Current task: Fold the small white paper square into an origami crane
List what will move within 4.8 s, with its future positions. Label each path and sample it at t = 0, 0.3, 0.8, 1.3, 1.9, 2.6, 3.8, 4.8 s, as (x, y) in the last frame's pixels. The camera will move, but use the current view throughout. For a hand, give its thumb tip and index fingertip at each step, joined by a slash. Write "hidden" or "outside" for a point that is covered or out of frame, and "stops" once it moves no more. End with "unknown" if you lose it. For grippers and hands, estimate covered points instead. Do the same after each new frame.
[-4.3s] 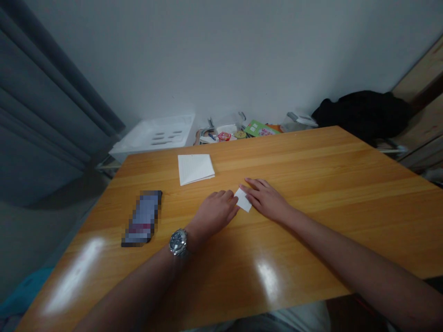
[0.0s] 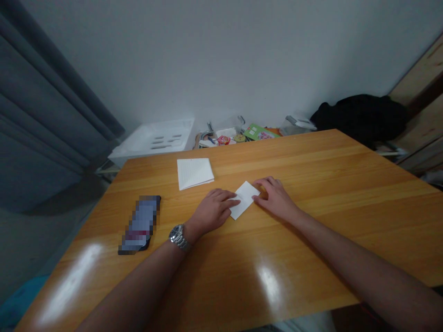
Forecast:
left hand: (230, 208)/(242, 203) (239, 212)/(239, 197) (237, 210)/(237, 198) (237, 211)/(236, 199) (236, 208)/(236, 201) (242, 219)/(244, 209) stops
right hand: (255, 196)/(253, 186) (252, 201)/(247, 198) (250, 207)/(245, 201) (251, 209)/(245, 205) (249, 204)/(245, 202) (254, 197)/(251, 198) (247, 196)/(249, 196) (245, 195)/(248, 195)

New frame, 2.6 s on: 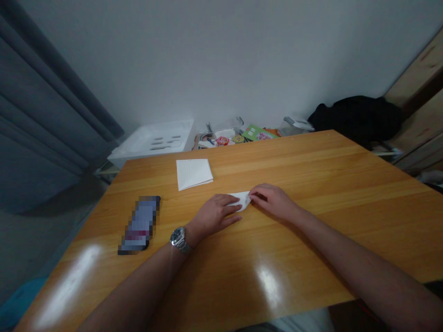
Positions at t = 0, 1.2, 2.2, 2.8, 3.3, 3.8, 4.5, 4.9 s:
right hand: (252, 197)/(249, 198) (246, 196)/(247, 196) (243, 195)/(246, 194) (243, 195)/(247, 194) (243, 195)/(247, 194) (248, 195)/(244, 188) (251, 216)/(243, 210) (252, 216)/(244, 210)

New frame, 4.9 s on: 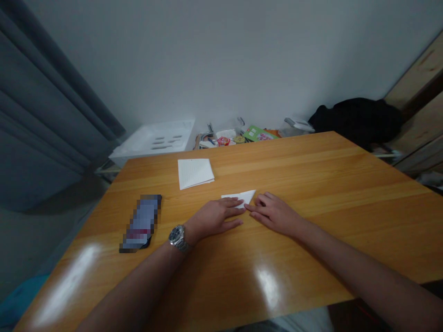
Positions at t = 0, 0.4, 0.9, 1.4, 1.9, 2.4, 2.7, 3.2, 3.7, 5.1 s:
right hand: (253, 215)/(244, 210) (255, 213)/(247, 207) (263, 199)/(256, 193) (262, 205)/(253, 196) (261, 209)/(252, 199) (260, 210)/(252, 198) (261, 211)/(251, 199) (260, 216)/(248, 205) (261, 208)/(249, 200) (262, 204)/(252, 196)

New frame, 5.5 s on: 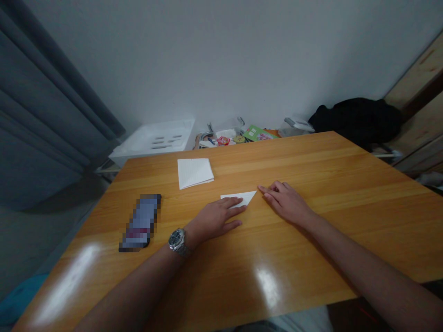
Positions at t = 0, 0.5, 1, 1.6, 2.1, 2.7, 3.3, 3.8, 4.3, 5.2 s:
left hand: (241, 224)/(246, 208) (241, 224)/(247, 207) (239, 225)/(246, 212) (241, 225)/(245, 212) (244, 223)/(246, 204) (242, 219)/(242, 203) (239, 215)/(239, 200) (238, 211)/(238, 203) (235, 209)/(237, 204) (235, 208)/(237, 205)
right hand: (266, 196)/(259, 187) (258, 215)/(247, 202) (258, 213)/(248, 203) (266, 197)/(257, 188) (261, 207)/(252, 201) (258, 203)/(247, 199) (251, 203)/(241, 196) (251, 204)/(242, 196) (252, 204)/(242, 196) (252, 205)/(246, 202)

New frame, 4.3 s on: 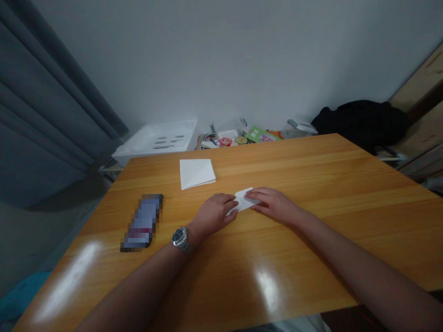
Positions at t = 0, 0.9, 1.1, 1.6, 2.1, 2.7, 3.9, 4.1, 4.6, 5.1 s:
left hand: (237, 211)/(238, 205) (236, 210)/(239, 206) (237, 211)/(239, 206) (236, 208)/(238, 204) (233, 201)/(238, 194) (242, 217)/(246, 209) (241, 214)/(241, 207) (240, 213)/(241, 207) (244, 223)/(247, 213) (245, 226)/(250, 215)
right hand: (253, 206)/(244, 198) (254, 207)/(247, 204) (253, 206)/(249, 206) (252, 205)/(247, 201) (255, 198)/(251, 199) (255, 197)/(250, 194) (258, 216)/(250, 209) (257, 212)/(252, 210) (257, 201)/(255, 202) (253, 199)/(253, 198)

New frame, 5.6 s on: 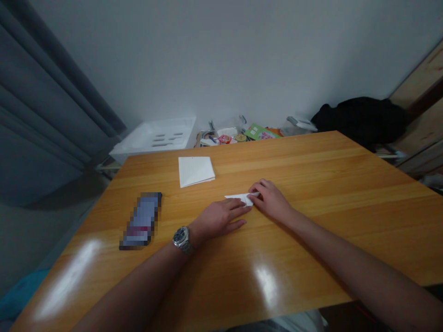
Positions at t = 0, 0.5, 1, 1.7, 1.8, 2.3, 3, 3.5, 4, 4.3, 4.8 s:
right hand: (250, 196)/(251, 195) (250, 196)/(251, 195) (249, 195)/(251, 194) (249, 195)/(252, 194) (249, 195)/(252, 194) (249, 196)/(252, 194) (248, 196)/(252, 194) (251, 193)/(249, 185) (255, 211)/(246, 204) (257, 208)/(248, 204) (263, 193)/(255, 188)

